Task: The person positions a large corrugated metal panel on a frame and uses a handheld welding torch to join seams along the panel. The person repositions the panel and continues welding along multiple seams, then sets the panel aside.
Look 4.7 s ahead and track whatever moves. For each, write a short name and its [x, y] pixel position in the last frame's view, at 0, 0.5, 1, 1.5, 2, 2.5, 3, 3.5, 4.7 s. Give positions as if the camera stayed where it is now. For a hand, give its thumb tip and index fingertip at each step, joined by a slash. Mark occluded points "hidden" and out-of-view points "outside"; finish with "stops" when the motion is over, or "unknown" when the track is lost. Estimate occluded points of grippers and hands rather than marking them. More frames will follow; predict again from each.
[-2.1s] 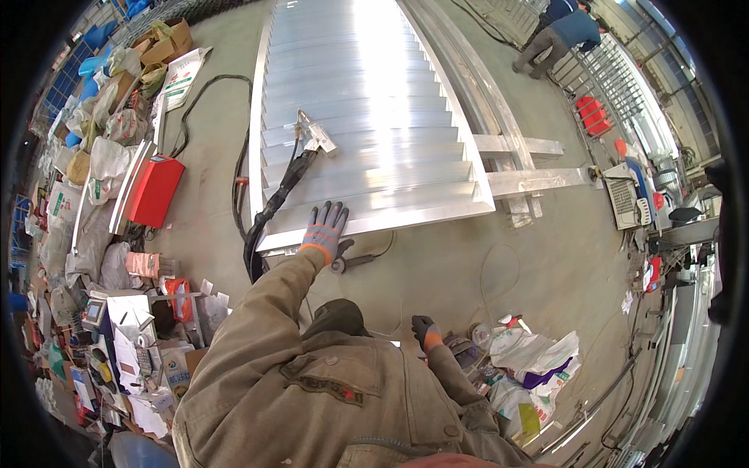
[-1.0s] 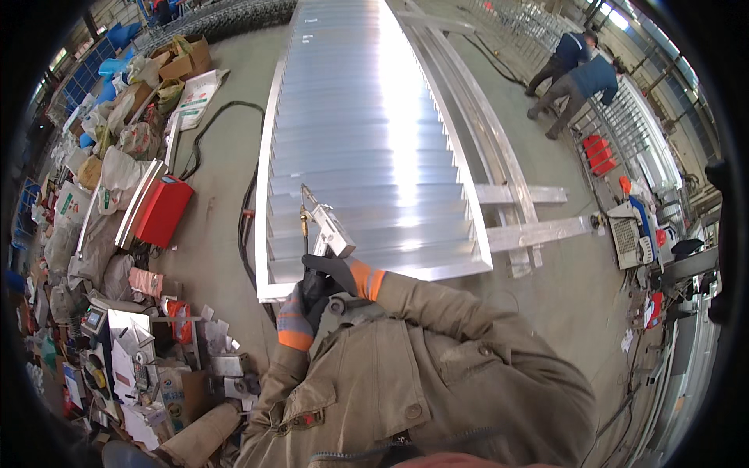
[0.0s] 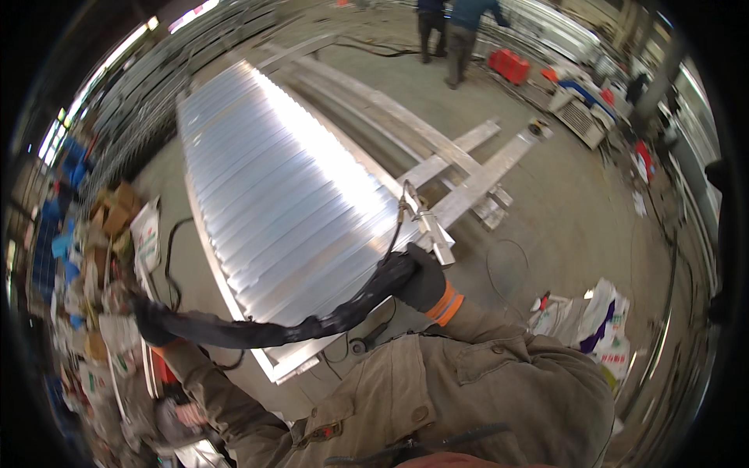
silver handheld welding torch with black cable: [429, 232] [579, 246] [596, 214] [569, 150] [526, 107] [502, 84] [541, 101] [546, 95] [477, 31]
left hand: [140, 307]/[141, 298] [344, 125]/[348, 110] [437, 163]/[415, 154] [560, 171]/[548, 153] [538, 118]/[528, 106] [522, 83]/[508, 80] [523, 81]/[518, 80] [515, 84]/[510, 83] [469, 43]/[457, 45]
right hand: [411, 245]/[386, 259] [562, 244]/[549, 239] [592, 196]/[584, 192] [565, 156]/[559, 151] [588, 201]/[586, 209] [599, 201]/[600, 206] [569, 135]/[569, 140] [548, 114]/[552, 116] [430, 63]/[430, 69]

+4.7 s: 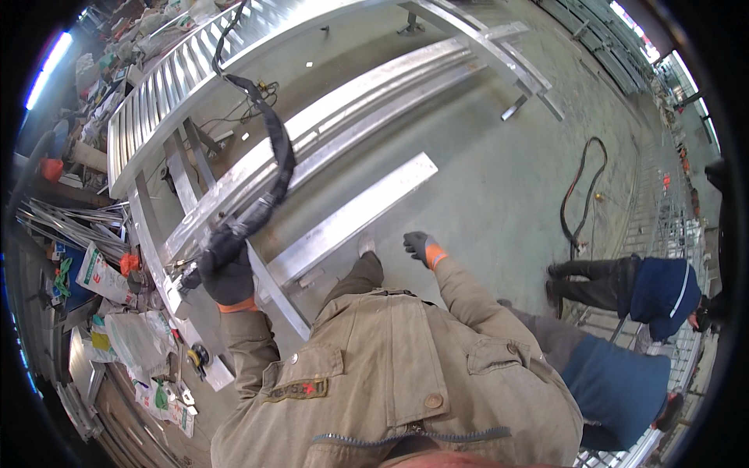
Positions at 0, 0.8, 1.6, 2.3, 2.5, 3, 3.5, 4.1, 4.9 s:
silver handheld welding torch with black cable: [187, 284] [189, 193] [231, 39] [273, 8] [298, 4] outside outside [195, 25] [161, 53]
left hand: [202, 259]/[215, 230] [250, 157]/[259, 141] [285, 13]/[294, 20] [320, 0]/[324, 6] [343, 18]/[345, 17] [233, 53]/[226, 50] [166, 110]/[162, 110] [171, 109]/[167, 111] [173, 114]/[169, 116]
right hand: [405, 235]/[404, 238] [332, 95]/[334, 110] [422, 38]/[415, 34] [410, 27]/[413, 26] [350, 5]/outside [296, 8]/[297, 3] outside [199, 26]/[199, 28] [164, 48]/[166, 55]

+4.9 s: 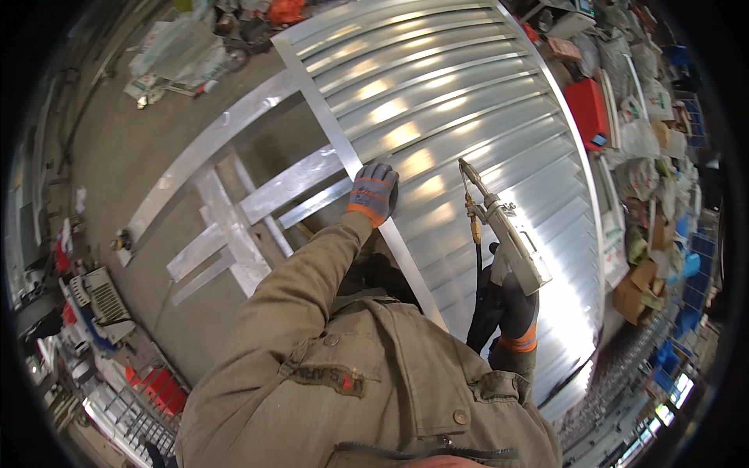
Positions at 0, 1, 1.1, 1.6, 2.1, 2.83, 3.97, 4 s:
silver handheld welding torch with black cable: [513, 243] [473, 90] [459, 63] [396, 28] [378, 22] [348, 20] [333, 24] [332, 24]
left hand: [392, 186]/[393, 175] [336, 34]/[324, 4] [349, 39]/[338, 3] [346, 46]/[345, 13] [342, 44]/[359, 11] [342, 44]/[359, 21] [341, 45]/[367, 16] [341, 45]/[367, 17]
right hand: [510, 274]/[501, 248] [488, 93]/[471, 103] [476, 63]/[457, 77] [402, 22]/[397, 41] [385, 20]/[379, 33] [353, 27]/[343, 35] [338, 25]/[329, 43] [337, 24]/[329, 43]

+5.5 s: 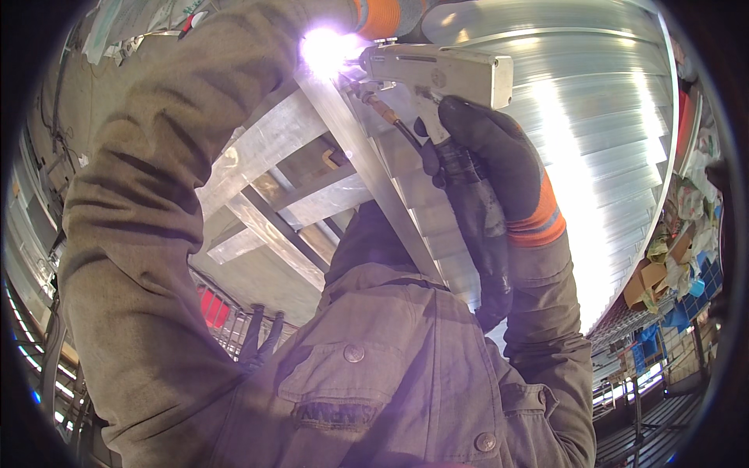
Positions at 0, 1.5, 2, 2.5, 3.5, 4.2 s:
silver handheld welding torch with black cable: [437, 78] [459, 104] [529, 191] [514, 205] [535, 223] [538, 221]
left hand: [423, 62]/outside [431, 60]/outside [421, 57]/outside [455, 87]/[478, 99] outside outside
right hand: [447, 119]/[428, 107] [476, 138]/[443, 150] [543, 243]/[512, 207] [527, 248]/[501, 218] [552, 267]/[525, 213] [554, 272]/[521, 212]

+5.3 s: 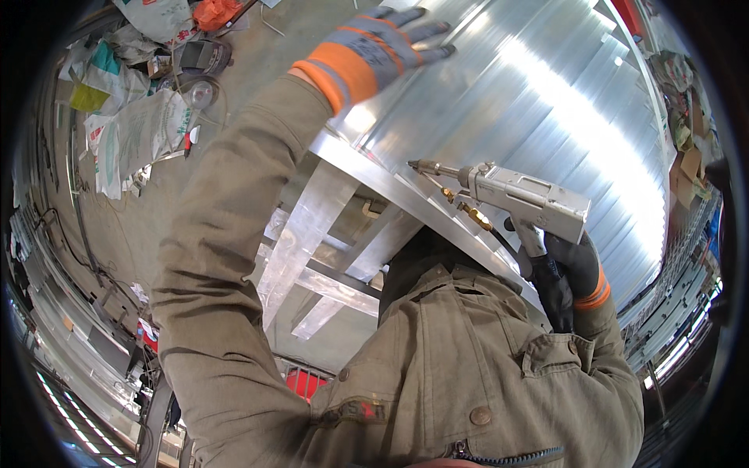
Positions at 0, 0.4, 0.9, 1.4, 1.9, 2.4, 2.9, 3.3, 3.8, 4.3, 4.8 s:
silver handheld welding torch with black cable: [524, 201] [522, 183] [519, 177] [519, 176] [498, 167] [464, 154] [456, 156] [456, 157] [460, 157] [466, 162] [473, 164]
left hand: [416, 58]/[448, 46] [451, 103]/[476, 105] [454, 114]/[469, 106] [451, 115]/[458, 116] [452, 110]/[468, 113] [449, 111]/[461, 111] [444, 117]/[455, 115] [435, 119]/[456, 117] [441, 119]/[461, 111] [436, 117]/[458, 114] [436, 111]/[460, 111]
right hand: [545, 243]/[526, 206] [542, 215]/[522, 182] [541, 207]/[520, 173] [541, 204]/[522, 172] [521, 197]/[500, 178] [485, 173]/[467, 172] [476, 177]/[464, 177] [474, 178]/[462, 175] [476, 181]/[464, 178] [485, 185]/[472, 181] [494, 189]/[477, 181]

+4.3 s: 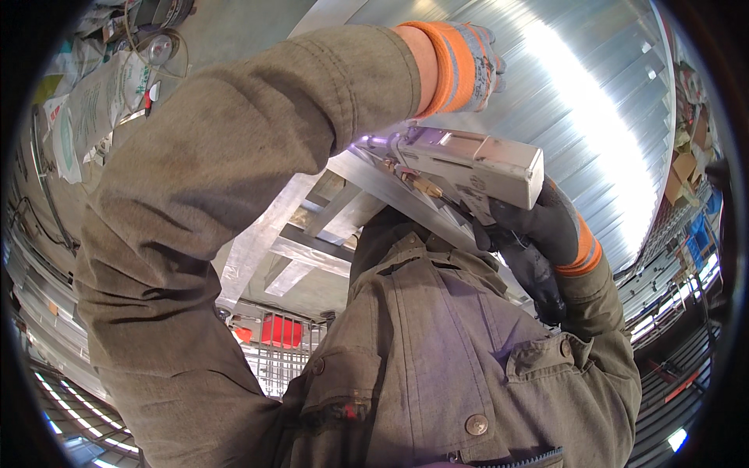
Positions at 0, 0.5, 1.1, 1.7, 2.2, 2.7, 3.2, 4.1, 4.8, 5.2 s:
silver handheld welding torch with black cable: [468, 167] [477, 171] [485, 180] [518, 191] [535, 211] [538, 206] [533, 208] [495, 194] [485, 193] [484, 190]
left hand: [432, 89]/[460, 88] [433, 82]/[462, 85] [433, 76]/[462, 81] [452, 95]/[456, 93] [470, 113]/[490, 117] [468, 117]/[478, 114] [476, 112]/[480, 110] [486, 116]/[489, 116] stops
right hand: [489, 207]/[471, 188] [498, 213]/[477, 188] [504, 222]/[482, 198] [537, 233]/[518, 191] [554, 244]/[539, 204] [555, 243]/[535, 210] [550, 242]/[529, 215] [515, 225]/[494, 224] [506, 226]/[486, 221] [504, 226]/[489, 220]

